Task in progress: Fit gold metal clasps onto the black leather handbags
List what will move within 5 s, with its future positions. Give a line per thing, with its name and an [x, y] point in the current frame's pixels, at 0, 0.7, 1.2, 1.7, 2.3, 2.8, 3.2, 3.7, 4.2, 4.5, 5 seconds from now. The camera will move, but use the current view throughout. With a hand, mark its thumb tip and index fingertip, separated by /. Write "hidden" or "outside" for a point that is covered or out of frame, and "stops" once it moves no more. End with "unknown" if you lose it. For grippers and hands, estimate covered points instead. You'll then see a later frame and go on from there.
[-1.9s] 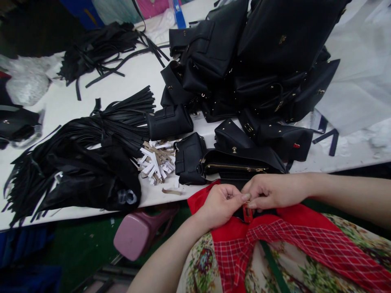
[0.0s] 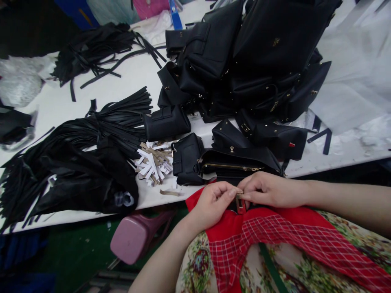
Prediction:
gold metal clasp with red film: [241, 203] [242, 205] [244, 205] [246, 204] [250, 201] [244, 194] [243, 197] [240, 201] [240, 199] [240, 192] [240, 193]
left hand: [242, 193]/[242, 198] [247, 212]/[247, 201] [248, 210]/[247, 201] [249, 209]/[249, 200] [253, 205]/[253, 197] [246, 198]/[248, 191] [241, 193]/[243, 190] [239, 193]/[240, 197] [238, 191]/[237, 196] [234, 195]/[231, 202] [236, 187]/[240, 184]
right hand: [241, 200]/[248, 214] [246, 206]/[267, 216] [251, 205]/[255, 221] [254, 207]/[242, 216] [253, 200]/[247, 212] [246, 204]/[241, 210] [245, 201]/[243, 211] [242, 205]/[246, 215] [240, 201]/[245, 212] [240, 194]/[243, 207] [239, 195]/[241, 205]

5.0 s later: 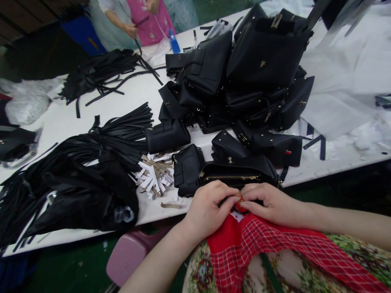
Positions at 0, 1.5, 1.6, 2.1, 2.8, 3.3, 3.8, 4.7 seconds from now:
gold metal clasp with red film: [241, 203] [240, 205] [240, 203] [240, 200] [247, 176] [245, 179] [244, 186] [247, 184]
left hand: [236, 198]/[240, 194] [231, 200]/[235, 202] [231, 196]/[235, 200] [228, 192]/[229, 199] [240, 177]/[249, 178] [237, 177]/[244, 179] [240, 181]/[242, 183] [237, 181]/[240, 176]
right hand: [240, 205]/[242, 216] [240, 204]/[249, 216] [239, 204]/[247, 216] [243, 201]/[246, 213] [248, 181]/[243, 186] [246, 184]/[242, 190] [245, 188]/[242, 196] [248, 186]/[245, 195]

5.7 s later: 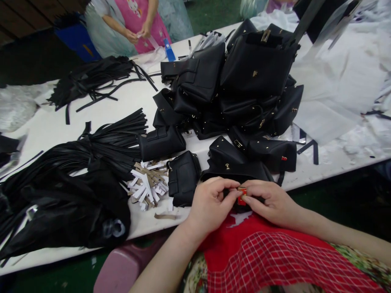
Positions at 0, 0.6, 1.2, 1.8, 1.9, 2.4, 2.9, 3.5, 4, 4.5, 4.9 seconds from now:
black leather handbag: [236, 177] [233, 175] [231, 168] [230, 165] [230, 165] [232, 167] [233, 167] [236, 168] stops
gold metal clasp with red film: [242, 196] [235, 198] [234, 182] [231, 181] [231, 182] [233, 180] [235, 183] [233, 179] [239, 173] [241, 174] [241, 179]
left hand: [237, 191]/[239, 189] [233, 192]/[233, 197] [229, 184]/[229, 190] [224, 179]/[232, 183] [224, 180]/[229, 187] [224, 183]/[228, 190] [234, 179]/[233, 185] [230, 179]/[232, 186] [241, 177]/[234, 175] [243, 184]/[248, 188] [237, 189]/[237, 193]
right hand: [243, 198]/[242, 207] [238, 201]/[236, 209] [235, 180]/[236, 192] [234, 183]/[233, 192] [233, 184]/[233, 194] [234, 185]/[241, 197] [236, 184]/[243, 197] [234, 183]/[237, 193] [239, 180]/[241, 188] [240, 187]/[244, 195] [239, 175]/[241, 189]

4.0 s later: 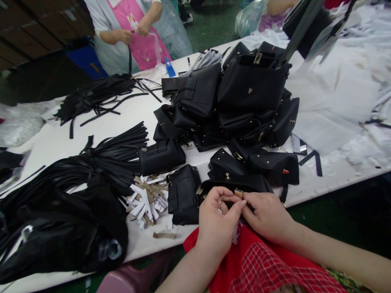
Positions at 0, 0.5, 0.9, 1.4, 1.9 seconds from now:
gold metal clasp with red film: [239, 194] [241, 195] [241, 202] [237, 210] [235, 215]
left hand: [241, 200]/[234, 197] [244, 208]/[249, 213] [237, 215]/[237, 219] [224, 204]/[231, 196] [224, 208]/[227, 210]
right hand: [239, 201]/[242, 210] [241, 210]/[245, 218] [238, 198]/[241, 212] [237, 205]/[240, 220] [234, 210]/[243, 225]

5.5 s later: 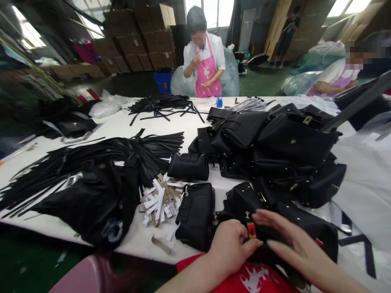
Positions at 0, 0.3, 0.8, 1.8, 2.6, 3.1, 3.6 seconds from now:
black leather handbag: [260, 240] [254, 238] [256, 236] [258, 240] [249, 241] [285, 198] [284, 213]
gold metal clasp with red film: [252, 232] [247, 230] [253, 230] [233, 231] [233, 228] hidden hidden
left hand: [259, 243]/[242, 247] [241, 221]/[244, 223] [246, 225]/[251, 229] [234, 222]/[236, 225] [216, 232]/[222, 233] [206, 218]/[206, 212] [258, 227]/[261, 236]
right hand: [257, 248]/[249, 219] [245, 237]/[242, 249] [253, 237]/[247, 248] [324, 271]/[297, 248] [275, 275]/[251, 250] [296, 199]/[305, 213] [326, 201]/[315, 196]

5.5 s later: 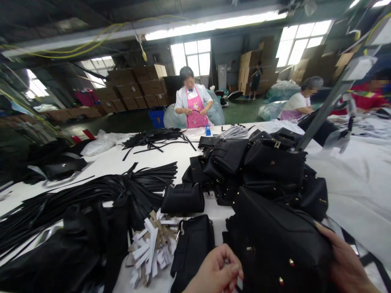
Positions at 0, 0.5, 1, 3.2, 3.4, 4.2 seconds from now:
black leather handbag: [281, 243] [236, 208] [216, 193] [220, 199] stops
black leather handbag: [243, 248] [243, 248] [243, 248] [280, 237] [289, 274] [261, 266]

